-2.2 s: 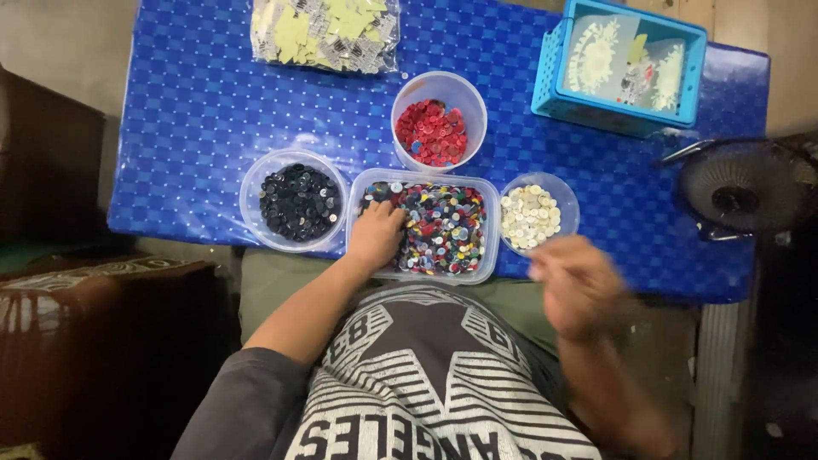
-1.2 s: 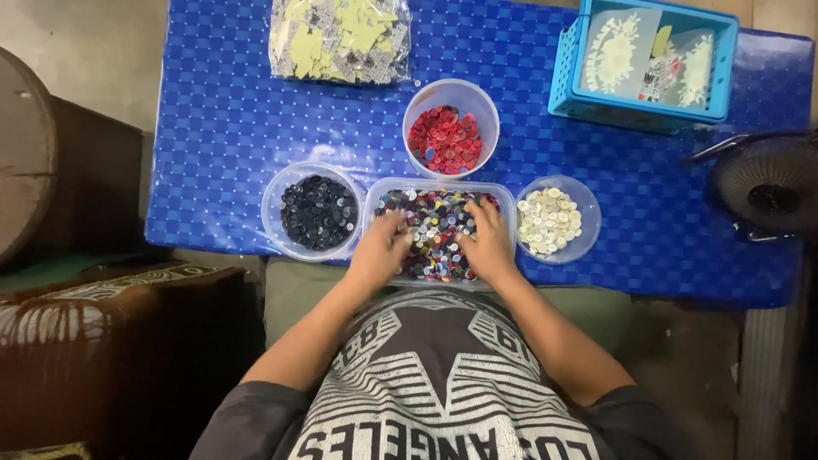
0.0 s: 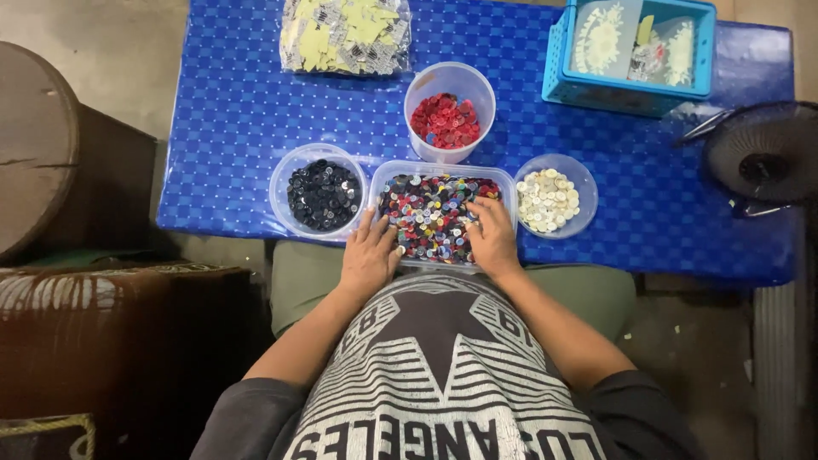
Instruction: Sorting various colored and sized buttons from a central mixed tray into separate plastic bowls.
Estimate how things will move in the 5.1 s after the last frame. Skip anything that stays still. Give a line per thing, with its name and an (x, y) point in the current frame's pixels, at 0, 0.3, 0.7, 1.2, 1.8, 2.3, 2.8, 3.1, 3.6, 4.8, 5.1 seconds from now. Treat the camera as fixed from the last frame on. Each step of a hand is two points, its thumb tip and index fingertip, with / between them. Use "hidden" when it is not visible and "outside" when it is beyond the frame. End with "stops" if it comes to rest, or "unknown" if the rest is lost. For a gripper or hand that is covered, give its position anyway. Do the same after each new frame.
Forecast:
small white button: hidden hidden (464, 230) (555, 207) hidden hidden hidden hidden hidden hidden hidden
small white button: hidden hidden hidden hidden hidden (460, 223) (463, 229) (520, 201) hidden hidden hidden
left hand: (403, 249)/(396, 228) (407, 235)/(412, 220) (414, 238)/(415, 218) (415, 231)/(409, 225) (415, 231)/(412, 228) (416, 234)/(414, 225) (417, 236)/(414, 225) (413, 232)/(414, 225) (434, 222)/(428, 220) (440, 245)/(445, 231) (442, 246)/(446, 233)
right hand: (469, 224)/(467, 205) (457, 240)/(457, 231) (463, 232)/(465, 229) (543, 209)/(542, 206) (464, 231)/(463, 225) (464, 229)/(467, 226) (463, 230)/(465, 228) (519, 209)/(514, 203) (523, 214)/(520, 209) (449, 240)/(446, 237) (450, 242)/(447, 242)

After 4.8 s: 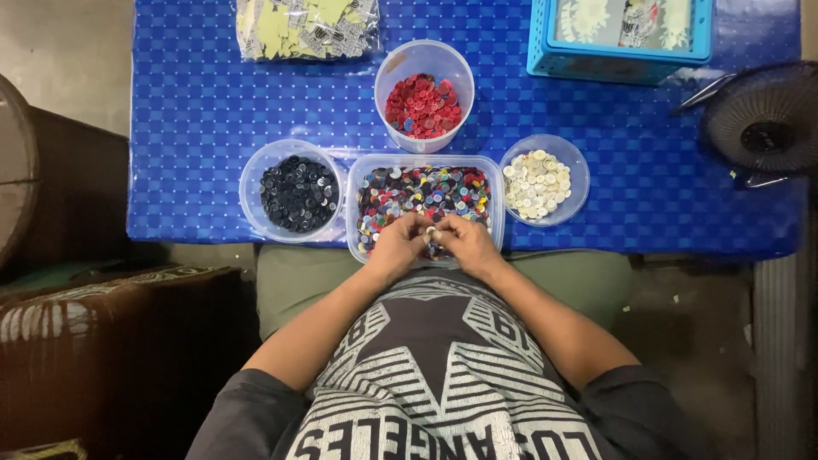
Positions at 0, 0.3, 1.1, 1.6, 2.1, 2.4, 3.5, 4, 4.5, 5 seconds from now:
cream button: (431, 231) (431, 233) (446, 234) (445, 225) (529, 196) hidden hidden hidden hidden hidden
left hand: (427, 240)/(432, 224) (429, 241)/(432, 227) (412, 204)/(408, 200) (415, 202)/(412, 202) (375, 198)/(373, 192) (327, 195)/(323, 189) (392, 202)/(395, 190) (399, 216)/(397, 199) (399, 211)/(397, 210) (402, 219)/(405, 212)
right hand: (436, 234)/(433, 231) (438, 236)/(434, 236) (446, 236)/(446, 235) (448, 231)/(442, 224) (527, 199)/(529, 188) (573, 193)/(582, 177) (462, 229)/(459, 220) (460, 229)/(459, 220) (459, 219)/(456, 212) (473, 212)/(460, 206)

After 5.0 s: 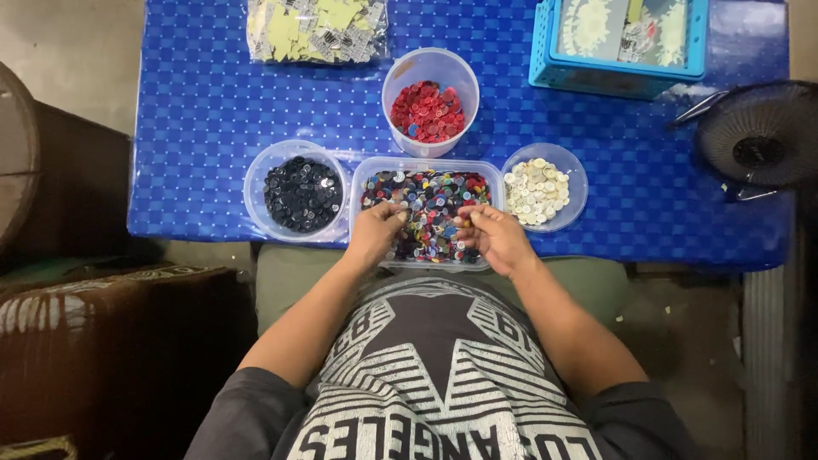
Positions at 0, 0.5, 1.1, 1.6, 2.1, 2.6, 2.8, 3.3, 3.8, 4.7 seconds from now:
small bunch of mixed buttons: (465, 222) (456, 233) (455, 234) (444, 237) (424, 232) hidden hidden hidden hidden hidden
left hand: (404, 220)/(406, 214) (402, 223)/(411, 212) (402, 224)/(406, 212) (429, 229)/(428, 216) (421, 214)/(432, 229) (412, 209)/(424, 222) (365, 193)/(361, 182) (406, 240)/(406, 221) (395, 215)/(394, 217) (402, 219)/(400, 217)
right hand: (473, 215)/(460, 208) (462, 229)/(453, 217) (462, 225)/(452, 218) (465, 217)/(439, 222) (430, 240)/(423, 230) (453, 236)/(439, 218) (468, 225)/(459, 210) (453, 237)/(457, 224) (472, 224)/(462, 210) (460, 229)/(459, 219)

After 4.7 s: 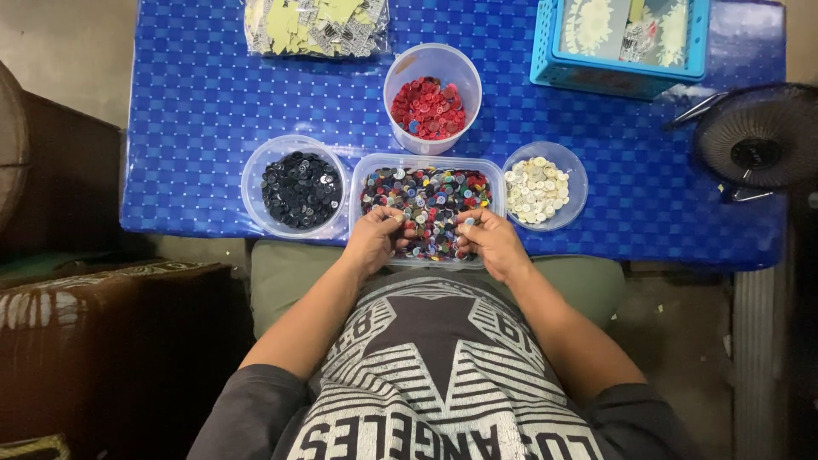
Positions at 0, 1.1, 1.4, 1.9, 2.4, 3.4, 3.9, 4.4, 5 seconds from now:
handful of mixed buttons: (399, 230) (399, 226) (404, 226) (407, 229) (412, 144) (399, 205) (362, 192) (329, 186) (345, 198)
handful of mixed buttons: (468, 225) (455, 125) (465, 193) (457, 226) (461, 224) (455, 225) stops
left hand: (403, 216)/(400, 214) (393, 210)/(405, 206) (405, 221)/(408, 207) (412, 226)/(409, 213) (432, 149)/(434, 135) (403, 196)/(399, 187) (364, 186)/(361, 178) (331, 180)/(330, 180) (334, 182)/(341, 178)
right hand: (462, 227)/(460, 216) (460, 122)/(454, 123) (468, 189)/(461, 185) (459, 224)/(452, 215) (459, 220)/(456, 214) (455, 224)/(449, 214) stops

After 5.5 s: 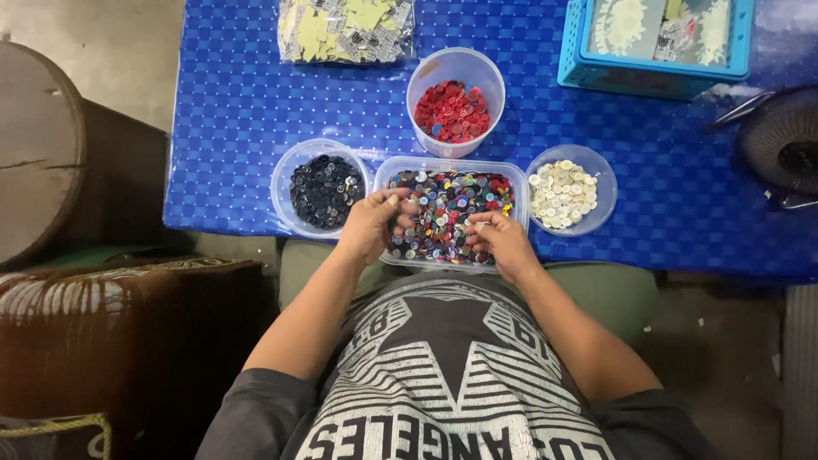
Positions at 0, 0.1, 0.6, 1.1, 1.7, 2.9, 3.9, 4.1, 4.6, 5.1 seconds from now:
handful of mixed buttons: (397, 207) (398, 206) (402, 212) (432, 142) (417, 163) (402, 204) (423, 207) (409, 214) (360, 211) (322, 193)
left hand: (397, 196)/(405, 191) (400, 199)/(406, 196) (401, 201)/(412, 196) (437, 141)/(437, 149) (419, 147)/(434, 154) (407, 200)/(412, 193) (428, 202)/(432, 195) (401, 192)/(421, 196) (360, 209)/(362, 195) (323, 197)/(327, 180)

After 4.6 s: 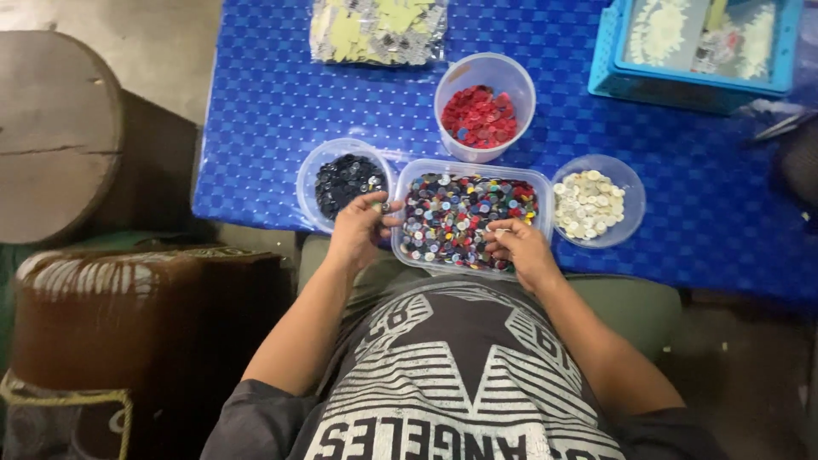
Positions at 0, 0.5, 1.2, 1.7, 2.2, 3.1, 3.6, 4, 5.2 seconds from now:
handful of mixed buttons: (381, 211) (345, 191) (431, 218) (469, 136) (432, 191) (359, 196) (357, 203) hidden hidden
handful of mixed buttons: (496, 234) (497, 233) (495, 233) (495, 233) (494, 233) (499, 229) (511, 230) (579, 223) (611, 214)
left hand: (381, 209)/(384, 195) (346, 195)/(350, 179) (429, 212)/(441, 206) (463, 122)/(479, 124) (432, 186)/(436, 169) (361, 195)/(363, 191) (357, 206)/(361, 191) (354, 194)/(356, 190) (352, 207)/(354, 194)
right hand: (497, 233)/(490, 224) (500, 232)/(493, 223) (496, 232)/(490, 224) (494, 231)/(489, 223) (493, 231)/(488, 223) (499, 230)/(490, 219) (512, 229)/(499, 215) (586, 214)/(574, 208) (622, 212)/(621, 197)

